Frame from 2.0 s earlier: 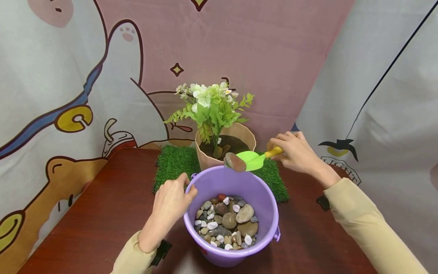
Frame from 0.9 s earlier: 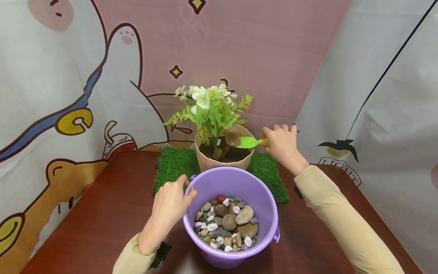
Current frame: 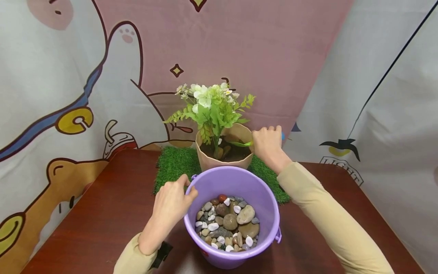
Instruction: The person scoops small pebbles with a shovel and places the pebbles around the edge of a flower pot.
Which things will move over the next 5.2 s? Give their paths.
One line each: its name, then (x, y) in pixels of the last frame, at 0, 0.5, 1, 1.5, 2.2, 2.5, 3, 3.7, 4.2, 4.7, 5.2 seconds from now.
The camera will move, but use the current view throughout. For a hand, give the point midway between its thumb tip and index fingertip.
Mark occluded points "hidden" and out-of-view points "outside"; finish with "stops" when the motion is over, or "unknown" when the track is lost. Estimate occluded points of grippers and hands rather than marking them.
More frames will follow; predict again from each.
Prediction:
green toy shovel with yellow handle: (246, 145) (249, 147) (258, 151) (256, 168) (246, 196) (241, 205) (237, 206) (232, 204) (230, 207) stops
right hand: (260, 144) (266, 145) (281, 149) (280, 164) (267, 186) (254, 193) (249, 193) (243, 191) (242, 194) (243, 195) (244, 200)

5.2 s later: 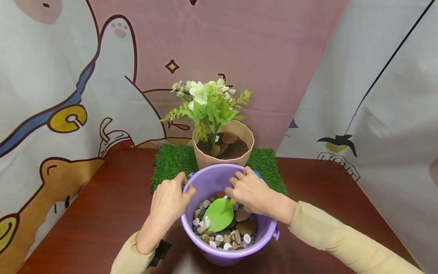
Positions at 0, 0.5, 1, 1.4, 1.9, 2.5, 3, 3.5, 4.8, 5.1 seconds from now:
green toy shovel with yellow handle: (226, 207) (226, 210) (225, 211) (226, 207) (235, 196) (251, 173) (258, 155) (254, 144) (236, 136) (235, 134)
scoop of white, tan and gray pebbles: (204, 224) (204, 227) (205, 229) (206, 225) (213, 210) (226, 178) (232, 154) (229, 142) (221, 135) (221, 134)
right hand: (242, 198) (237, 198) (236, 200) (241, 196) (252, 188) (269, 169) (276, 153) (271, 144) (249, 135) (248, 136)

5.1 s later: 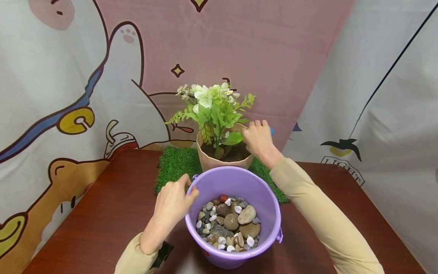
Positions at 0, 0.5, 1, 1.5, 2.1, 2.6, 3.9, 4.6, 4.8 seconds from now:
green toy shovel with yellow handle: (239, 137) (240, 136) (242, 135) (238, 133) (229, 134) (229, 133) (248, 162) (230, 186) (228, 188)
scoop of white, tan and gray pebbles: (224, 136) (226, 136) (229, 135) (224, 135) (213, 143) (211, 147) stops
right hand: (252, 138) (253, 137) (257, 134) (253, 133) (245, 134) (247, 133) (273, 157) (243, 180) (240, 183)

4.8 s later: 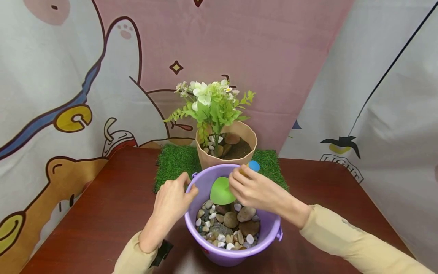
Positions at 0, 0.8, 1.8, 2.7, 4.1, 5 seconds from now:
green toy shovel with yellow handle: (227, 186) (228, 190) (228, 194) (229, 195) (224, 210) (225, 202)
right hand: (239, 181) (240, 183) (238, 186) (241, 187) (243, 199) (241, 190)

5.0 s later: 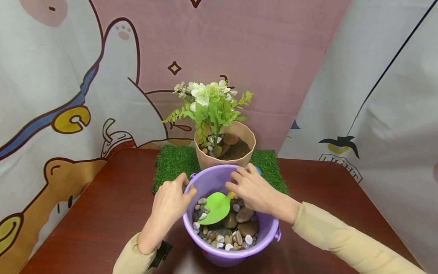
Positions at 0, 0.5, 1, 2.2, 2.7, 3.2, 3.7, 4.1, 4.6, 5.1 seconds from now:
green toy shovel with yellow handle: (223, 202) (222, 204) (223, 206) (243, 169) (249, 152) (247, 147) (242, 145) (240, 144) (243, 141) (240, 150)
scoop of small gray and white pebbles: (202, 210) (201, 216) (201, 222) (219, 173) (225, 152) (227, 147) (223, 148) (216, 155) (216, 155) hidden
right hand: (239, 190) (239, 191) (238, 193) (263, 163) (269, 149) (266, 144) (263, 140) (260, 139) (263, 137) (262, 144)

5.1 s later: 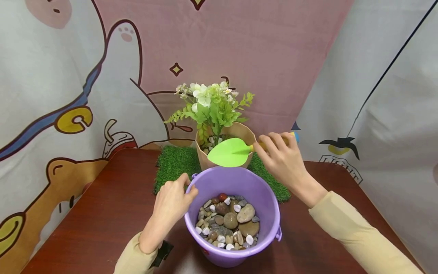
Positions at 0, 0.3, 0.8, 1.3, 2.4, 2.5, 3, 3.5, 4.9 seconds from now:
green toy shovel with yellow handle: (242, 150) (235, 169) (236, 189) (234, 195) (238, 209) (237, 209) (233, 216) (228, 214) (226, 207)
round gray-brown stone: (230, 220) (230, 220) (230, 220) (230, 220) (222, 234) (222, 235) (214, 236) (203, 226) (202, 226)
right hand: (263, 145) (256, 160) (248, 179) (242, 184) (248, 187) (248, 190) (243, 196) (239, 200) (240, 193)

